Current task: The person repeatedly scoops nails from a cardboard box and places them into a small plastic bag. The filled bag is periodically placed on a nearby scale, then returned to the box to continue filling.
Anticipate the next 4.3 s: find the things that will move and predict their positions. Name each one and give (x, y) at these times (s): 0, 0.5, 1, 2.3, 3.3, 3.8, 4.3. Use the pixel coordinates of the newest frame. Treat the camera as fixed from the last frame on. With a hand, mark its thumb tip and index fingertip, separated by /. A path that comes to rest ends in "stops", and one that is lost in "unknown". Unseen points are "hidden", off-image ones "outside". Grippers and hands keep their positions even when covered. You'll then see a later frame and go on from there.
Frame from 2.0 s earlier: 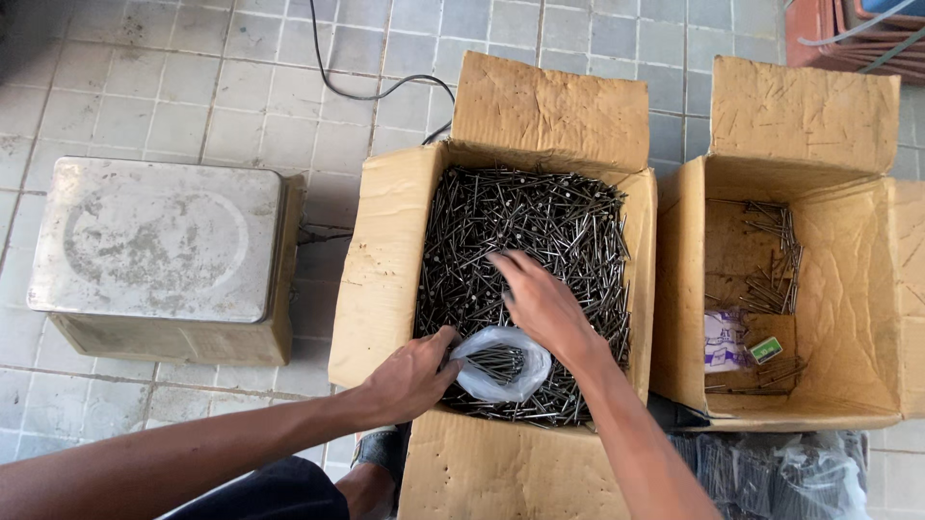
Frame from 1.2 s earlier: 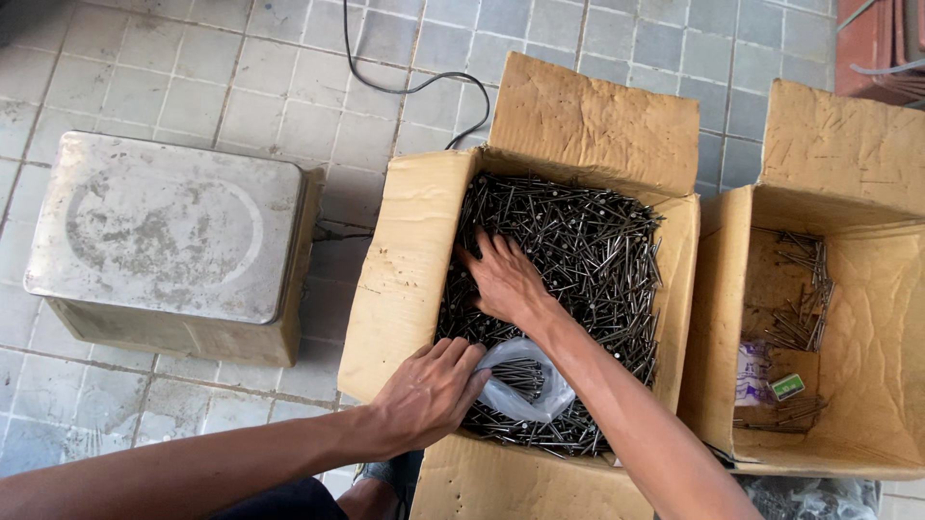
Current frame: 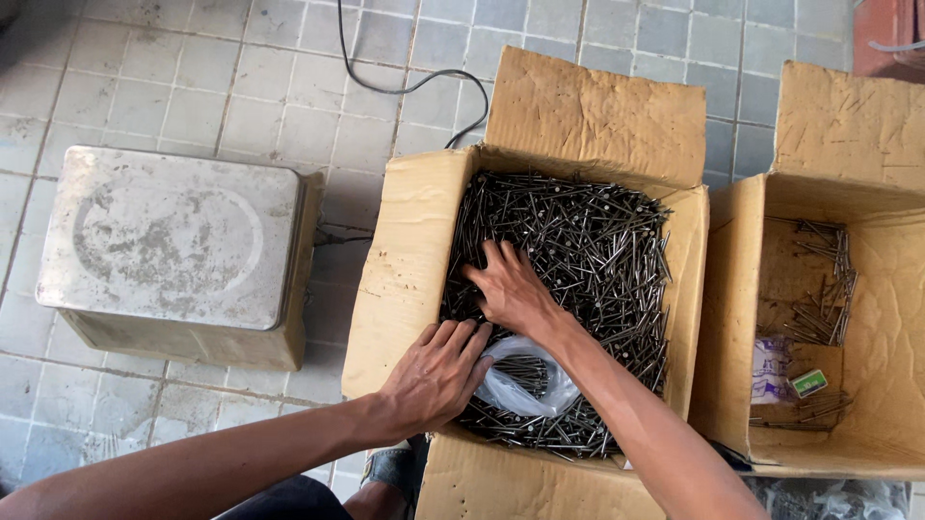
handful of steel nails: hidden hidden (504, 270) (588, 266) (601, 268) (611, 268) (612, 288)
left hand: (494, 367)/(492, 328) (504, 380)/(500, 346) (507, 386)/(500, 346) (571, 255)/(578, 254) (600, 311)/(607, 289) (595, 330)/(605, 302) (593, 292)/(591, 252)
right hand: (489, 307)/(470, 279) (488, 286)/(481, 292) (523, 288)/(509, 281) (578, 271)/(581, 260) (605, 282)/(592, 266) (598, 275)/(590, 268) (615, 275)/(602, 283)

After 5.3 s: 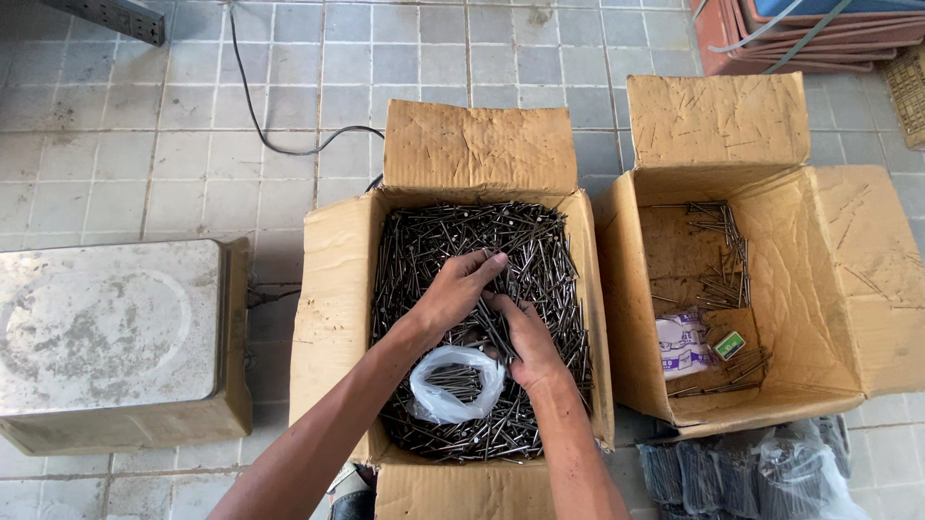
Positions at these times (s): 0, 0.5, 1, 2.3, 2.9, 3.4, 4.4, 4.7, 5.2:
handful of steel nails: (493, 321) (496, 320) (495, 324) (550, 280) (575, 296) (544, 293) (533, 304) (526, 310) (547, 308)
left hand: (502, 267)/(505, 284) (504, 265)/(515, 274) (503, 259)/(512, 273) (492, 283)/(532, 319) (530, 284)/(548, 296) (519, 276)/(539, 279) (507, 274)/(529, 290) (509, 278)/(518, 295) (499, 280)/(526, 297)
right hand: (475, 301)/(475, 311) (480, 311)/(477, 309) (457, 321)/(462, 314) (509, 273)/(514, 279) (546, 277)/(548, 281) (501, 284)/(529, 268) (540, 282)/(514, 287) (533, 282)/(514, 280) (545, 274)/(530, 288)

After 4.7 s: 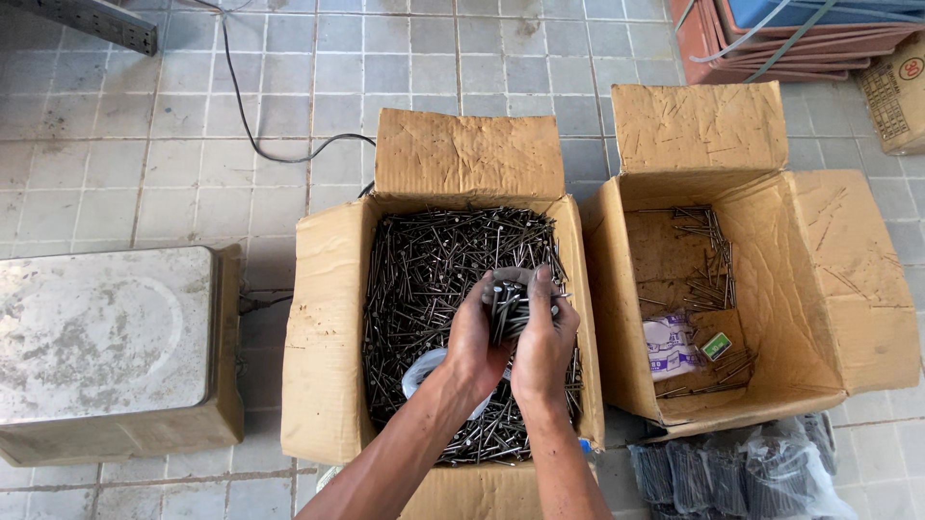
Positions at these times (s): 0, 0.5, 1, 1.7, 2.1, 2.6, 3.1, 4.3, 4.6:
small clear plastic bag: (441, 384) (441, 384) (441, 384) (441, 384) (441, 384) (433, 397) (431, 408) stops
handful of steel nails: (512, 309) (533, 308) (534, 304) (526, 300) (525, 334) (439, 357) (424, 369) (418, 402) hidden
left hand: (496, 279)/(504, 296) (486, 281)/(513, 298) (491, 278)/(523, 300) (495, 276)/(523, 300) (488, 330)/(486, 323) (420, 380)/(414, 379) (417, 410)/(417, 391) (406, 410)/(413, 400) (409, 412)/(411, 398)
right hand: (517, 280)/(500, 280) (529, 273)/(516, 288) (505, 288)/(507, 287) (498, 285)/(495, 292) (525, 307)/(518, 320) (430, 367)/(431, 374) (415, 383)/(426, 376) (425, 419)/(423, 401) (435, 412)/(427, 403)

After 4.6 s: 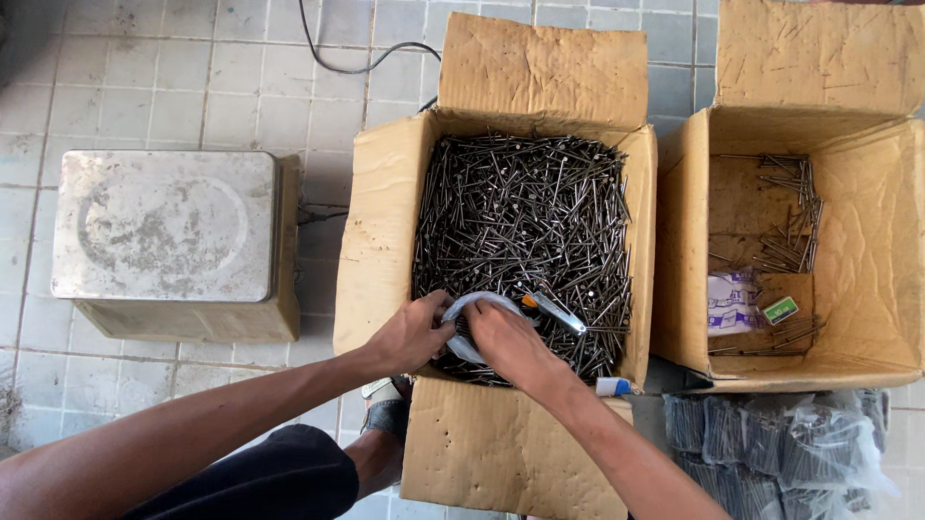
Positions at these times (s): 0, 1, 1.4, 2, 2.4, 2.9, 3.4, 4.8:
small clear plastic bag: (481, 328) (492, 333) (487, 346) (483, 296) (483, 301) (493, 348) (493, 356) (491, 333)
left hand: (456, 332)/(458, 319) (466, 350)/(465, 335) (461, 369)/(462, 343) (447, 281)/(449, 268) (469, 293)/(455, 281) (457, 375)/(470, 349) (456, 393)/(471, 377) (466, 316)/(463, 312)
right hand: (480, 336)/(473, 326) (536, 353)/(534, 341) (524, 369)/(514, 342) (517, 284)/(515, 268) (500, 296)/(511, 287) (526, 359)/(526, 349) (525, 387)/(507, 375) (532, 343)/(526, 326)

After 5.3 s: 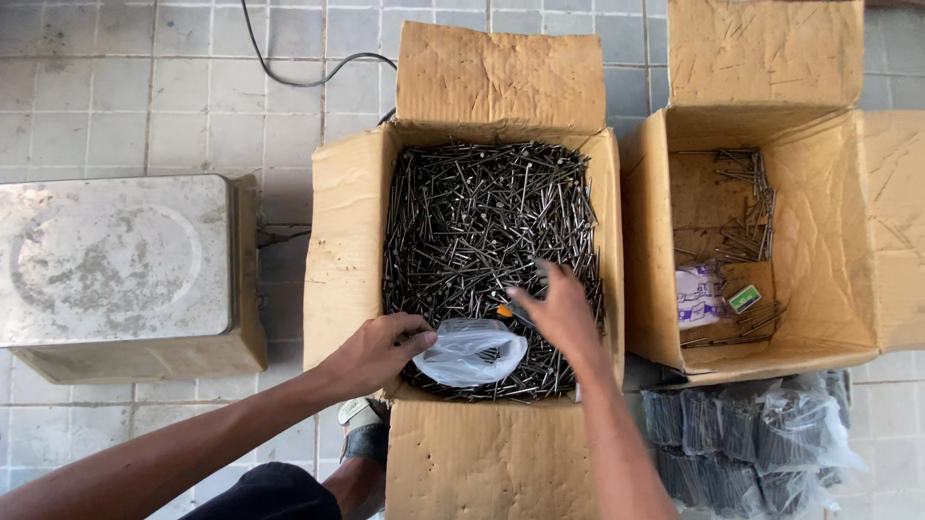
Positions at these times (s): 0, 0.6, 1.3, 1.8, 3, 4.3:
left hand: (435, 342)/(436, 349) (427, 325)/(428, 343) (437, 299)/(439, 302) (434, 290)/(438, 287) (420, 289)/(418, 288) (427, 281)/(430, 279)
right hand: (510, 298)/(535, 272) (460, 293)/(507, 204) (474, 272)/(482, 208) (470, 255)/(481, 224) (470, 259)/(480, 232) (485, 260)/(481, 248)

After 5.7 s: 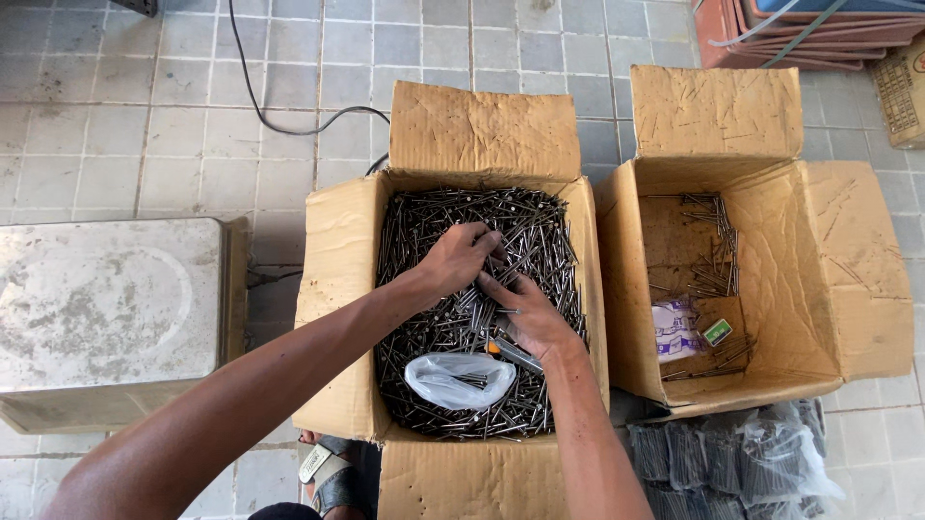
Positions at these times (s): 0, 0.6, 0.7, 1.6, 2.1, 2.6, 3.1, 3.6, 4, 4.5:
handful of steel nails: (491, 286) (482, 299) (480, 299) (497, 286) (507, 281) (517, 279) (545, 255) (547, 242) (543, 236) (545, 230)
left hand: (499, 239)/(505, 255) (511, 249)/(515, 250) (507, 244)/(516, 245) (488, 247)/(490, 274) (491, 288)/(489, 283) (499, 262)/(489, 267) (503, 242)/(527, 275) (504, 231)/(528, 255) (448, 202)/(465, 219) (517, 227)/(534, 247)
right hand: (476, 285)/(469, 279) (482, 274)/(472, 282) (482, 274)/(469, 283) (491, 261)/(496, 278) (503, 258)/(498, 268) (524, 252)/(521, 265) (539, 225)/(531, 240) (524, 216)/(521, 228) (536, 220)/(605, 180) (526, 213)/(629, 172)

